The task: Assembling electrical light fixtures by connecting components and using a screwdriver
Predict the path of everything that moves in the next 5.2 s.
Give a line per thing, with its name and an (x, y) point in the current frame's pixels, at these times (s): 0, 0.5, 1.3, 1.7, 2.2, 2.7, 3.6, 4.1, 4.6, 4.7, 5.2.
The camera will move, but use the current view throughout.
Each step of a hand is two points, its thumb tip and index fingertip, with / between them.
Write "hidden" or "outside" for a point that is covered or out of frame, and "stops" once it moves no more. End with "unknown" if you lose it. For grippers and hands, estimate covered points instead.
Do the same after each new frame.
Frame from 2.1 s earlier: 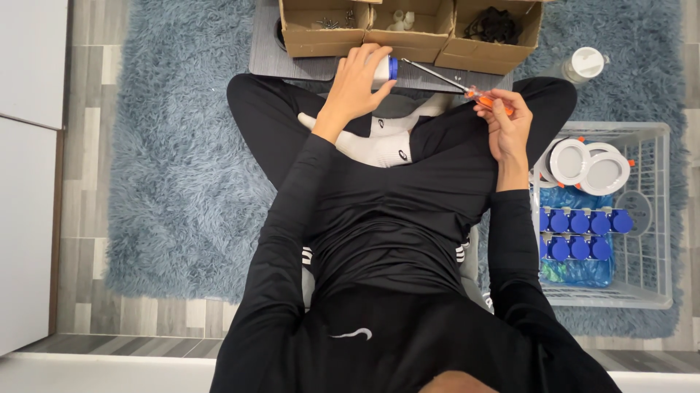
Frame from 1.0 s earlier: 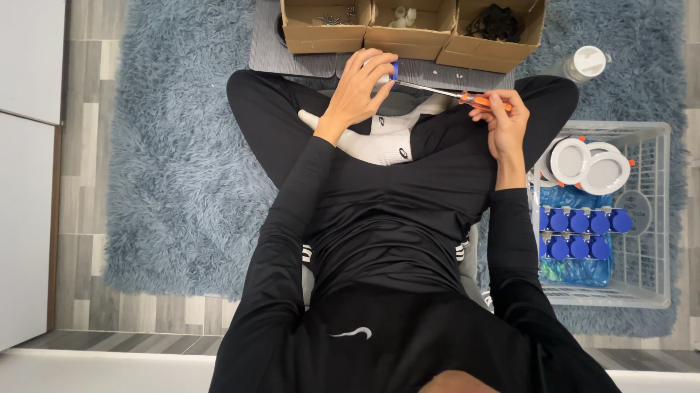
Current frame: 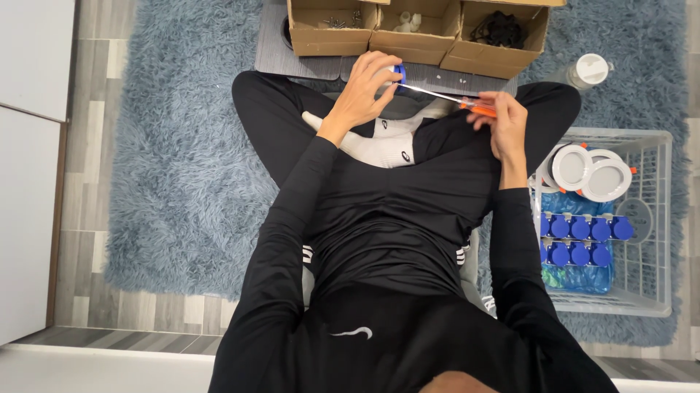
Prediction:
orange-handled screwdriver: (455, 99) (455, 98) (455, 102) (456, 101) (461, 100) (445, 122) (427, 153) (428, 156) stops
blue flip-lid socket with black back: (400, 75) (400, 75) (399, 75) (400, 75) (397, 77) (397, 70) (394, 75) (390, 62) (385, 104) (384, 121) (398, 143)
left hand: (395, 84)/(400, 80) (392, 86)/(396, 82) (391, 86)/(395, 83) (393, 85)/(396, 83) (398, 81)/(400, 75) (373, 31)/(373, 27) (383, 90)/(398, 76) (391, 87)/(402, 54) (398, 117)/(393, 95) (399, 136)/(392, 114) (411, 159)/(402, 135)
right hand: (488, 97)/(479, 99) (480, 104)/(486, 95) (484, 96)/(479, 97) (483, 101)/(483, 96) (491, 97)/(488, 105) (478, 109)/(476, 114) (435, 145)/(436, 142) (430, 151)/(433, 147) (428, 150)/(428, 143) (426, 145)/(426, 137) (413, 128)/(406, 124)

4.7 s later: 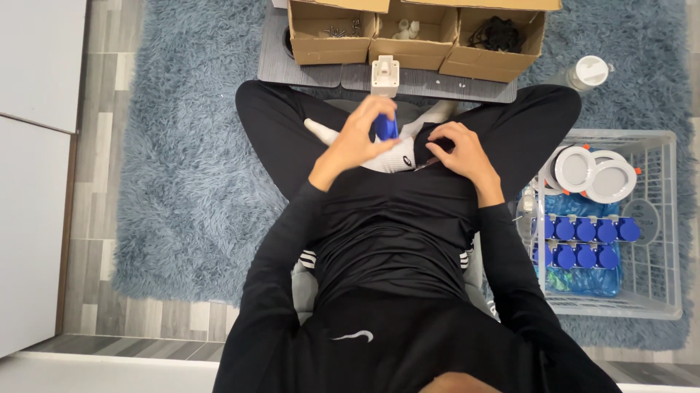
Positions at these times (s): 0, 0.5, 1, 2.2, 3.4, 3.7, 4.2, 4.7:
orange-handled screwdriver: (430, 163) (430, 163) (430, 163) (425, 167) (453, 181) (438, 184) (414, 201) (412, 200)
blue flip-lid socket with black back: (385, 128) (399, 149) (363, 167) (356, 306) (357, 158) (349, 165) (331, 172) (332, 176)
left hand: (400, 142)/(393, 120) (413, 164)/(403, 141) (371, 175)/(369, 157) (343, 353)/(344, 349) (353, 158)/(362, 129) (333, 148)/(353, 136) (343, 161)/(338, 152) (343, 162)/(341, 160)
right hand: (428, 150)/(427, 142) (414, 133)/(407, 130) (506, 64)/(495, 61) (428, 163)/(429, 157) (476, 163)/(466, 174) (456, 193)/(449, 178) (434, 215)/(432, 199) (429, 214)/(427, 198)

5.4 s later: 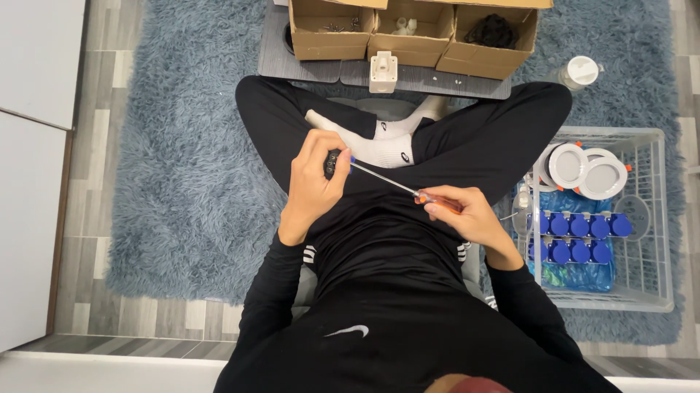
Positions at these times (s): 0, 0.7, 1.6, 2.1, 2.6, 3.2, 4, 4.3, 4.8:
orange-handled screwdriver: (408, 190) (393, 193) (387, 193) (389, 197) (388, 191) (388, 192) (393, 194) (390, 195) (384, 192)
blue flip-lid socket with black back: (336, 163) (325, 161) (319, 157) (325, 158) (323, 154) (324, 152) (324, 158) (326, 158) (320, 154)
left hand: (347, 148)/(344, 151) (339, 142)/(337, 153) (330, 137)/(329, 147) (338, 139)/(336, 150) (337, 137)/(334, 148) (334, 134)/(332, 144) (343, 142)/(334, 152) (347, 142)/(336, 153) (339, 137)/(334, 149)
right hand: (425, 206)/(420, 191) (409, 205)/(405, 194) (402, 208)/(400, 194) (408, 206)/(397, 208) (402, 208)/(400, 193) (404, 208)/(401, 193) (405, 209)/(403, 196) (403, 210)/(400, 197) (397, 210)/(396, 195)

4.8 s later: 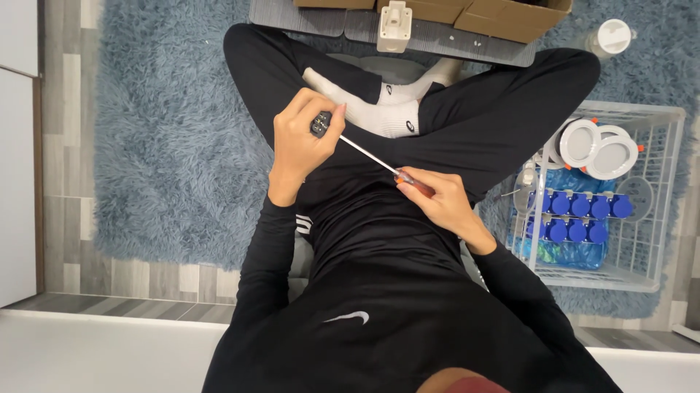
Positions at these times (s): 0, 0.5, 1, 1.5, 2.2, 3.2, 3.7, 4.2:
orange-handled screwdriver: (388, 167) (392, 165) (388, 166) (386, 169) (408, 166) stops
blue flip-lid socket with black back: (322, 123) (327, 121) (327, 121) (318, 121) (326, 109) (348, 116) (359, 124) (363, 128)
left hand: (344, 105)/(337, 118) (347, 101)/(339, 115) (343, 102)/(339, 118) (336, 99)/(333, 113) (345, 105)/(332, 98) (368, 123)/(352, 105) (378, 129)/(364, 112) (379, 133)/(370, 119)
right hand: (401, 186)/(401, 170) (408, 183)/(408, 165) (400, 185)/(398, 171) (404, 179)/(394, 181) (485, 206)/(491, 186) (568, 360)/(602, 377) (559, 345)/(548, 356) (412, 178)/(433, 174)

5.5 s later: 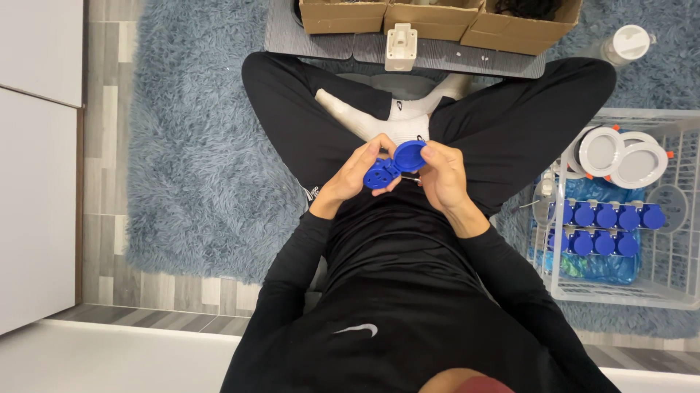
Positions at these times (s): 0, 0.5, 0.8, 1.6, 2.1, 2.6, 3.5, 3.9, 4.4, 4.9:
blue flip-lid socket with black back: (388, 168) (387, 171) (389, 170) (392, 171) (388, 172) (396, 172) (395, 172) (389, 168) (389, 146) (370, 131)
left hand: (374, 144)/(395, 160) (381, 139)/(403, 150) (378, 142)/(398, 159) (380, 144)/(403, 159) (379, 142)/(400, 152) (386, 149)/(405, 163) (382, 148)/(403, 164) (380, 138)/(402, 147) (397, 154)/(401, 131) (378, 139)/(378, 111)
right hand: (425, 148)/(412, 152) (377, 193)/(392, 144) (422, 157)/(404, 155) (409, 170)/(398, 155) (384, 202)/(394, 148) (437, 148)/(408, 152) (438, 151)/(404, 150) (381, 192)/(395, 143) (398, 169)/(414, 133) (427, 193)/(425, 181)

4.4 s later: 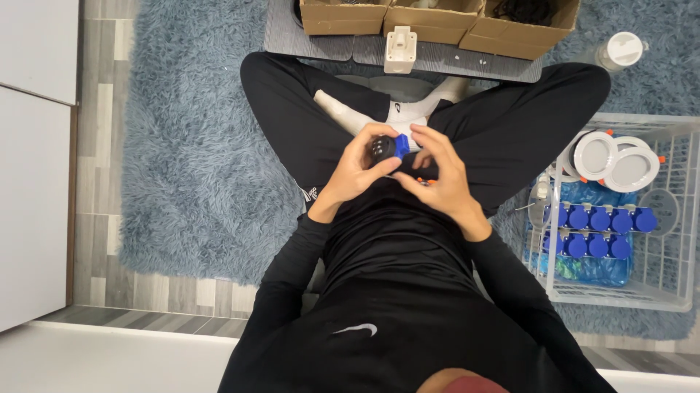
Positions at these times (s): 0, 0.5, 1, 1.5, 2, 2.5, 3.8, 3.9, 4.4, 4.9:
orange-handled screwdriver: (419, 180) (409, 182) (420, 181) (407, 179) stops
blue flip-lid socket with black back: (388, 148) (370, 133) (348, 121) (376, 54) hidden hidden hidden hidden hidden hidden
left hand: (396, 156)/(400, 133) (377, 141)/(378, 113) (365, 133)/(355, 114) (390, 63)/(389, 44) outside (387, 65)/(375, 40) (417, 73)/(405, 34) stops
right hand: (397, 171)/(414, 136) (425, 196)/(423, 184) (438, 195)/(434, 183) (423, 189)/(421, 182) (423, 191)/(419, 181) (442, 108)/(443, 97) (399, 54)/(396, 55) stops

